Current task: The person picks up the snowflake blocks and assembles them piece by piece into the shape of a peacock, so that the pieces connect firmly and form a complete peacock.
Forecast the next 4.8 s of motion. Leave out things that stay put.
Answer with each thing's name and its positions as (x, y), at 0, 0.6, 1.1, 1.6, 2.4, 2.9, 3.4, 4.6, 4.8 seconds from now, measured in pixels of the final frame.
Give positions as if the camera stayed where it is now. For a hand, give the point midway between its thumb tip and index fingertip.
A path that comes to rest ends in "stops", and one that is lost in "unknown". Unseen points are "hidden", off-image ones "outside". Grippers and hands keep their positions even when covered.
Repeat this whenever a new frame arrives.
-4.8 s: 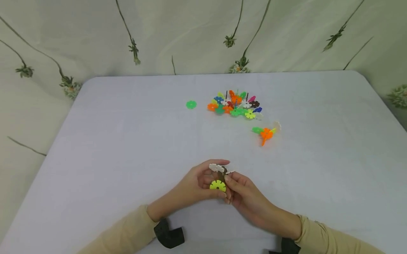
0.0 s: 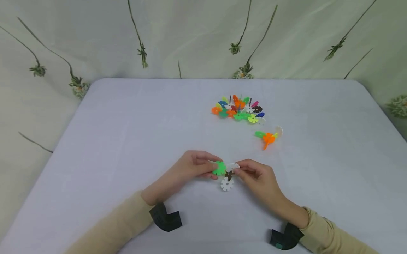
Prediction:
brown, white and yellow snowflake block assembly: (228, 176) (228, 178) (228, 178) (233, 172) (243, 169) (241, 166) (228, 156) (225, 163) (226, 162)
green snowflake block: (219, 168) (220, 170) (222, 169) (226, 162) (237, 158) (237, 155) (224, 143) (228, 151) (229, 152)
large multicolored snowflake block fan: (238, 109) (238, 109) (238, 109) (238, 109) (238, 109) (210, 121) (211, 132) (218, 142) (219, 142)
left hand: (211, 164) (212, 166) (213, 165) (216, 135) (229, 115) (206, 135) (202, 143) (202, 154) (202, 150)
right hand: (225, 170) (225, 173) (224, 172) (230, 166) (241, 163) (238, 160) (226, 150) (221, 155) (221, 154)

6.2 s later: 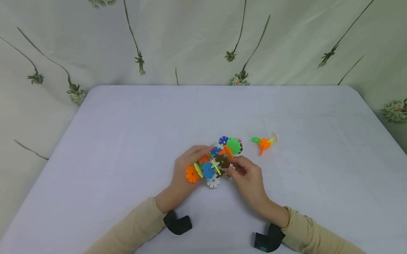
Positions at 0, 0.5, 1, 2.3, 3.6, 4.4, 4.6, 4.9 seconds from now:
brown, white and yellow snowflake block assembly: (219, 176) (232, 178) hidden (239, 183) (237, 186) (238, 180) (239, 179) (239, 176)
large multicolored snowflake block fan: (215, 159) (230, 160) (237, 166) (233, 167) (232, 170) (224, 176) (226, 174) (227, 172)
orange, green, yellow and white snowflake block chain: (265, 144) (265, 144) (265, 144) (197, 166) (199, 167) (195, 174) (196, 174) (199, 168)
left hand: (206, 158) (204, 149) (240, 139) (188, 159) (188, 161) (189, 166) stops
right hand: (217, 165) (229, 167) (238, 170) (234, 172) (233, 174) (225, 171) (227, 171) (229, 169)

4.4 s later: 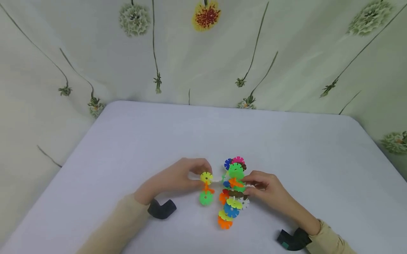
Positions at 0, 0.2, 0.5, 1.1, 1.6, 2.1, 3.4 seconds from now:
large multicolored snowflake block fan: (233, 191) (235, 189) (236, 187) (236, 186) (237, 187) (236, 183) (237, 181)
orange, green, yellow and white snowflake block chain: (207, 187) (208, 186) (212, 180) (215, 179) (218, 181) (218, 179) (220, 182)
right hand: (234, 187) (236, 186) (238, 185) (239, 183) (239, 184) (237, 179) (234, 178)

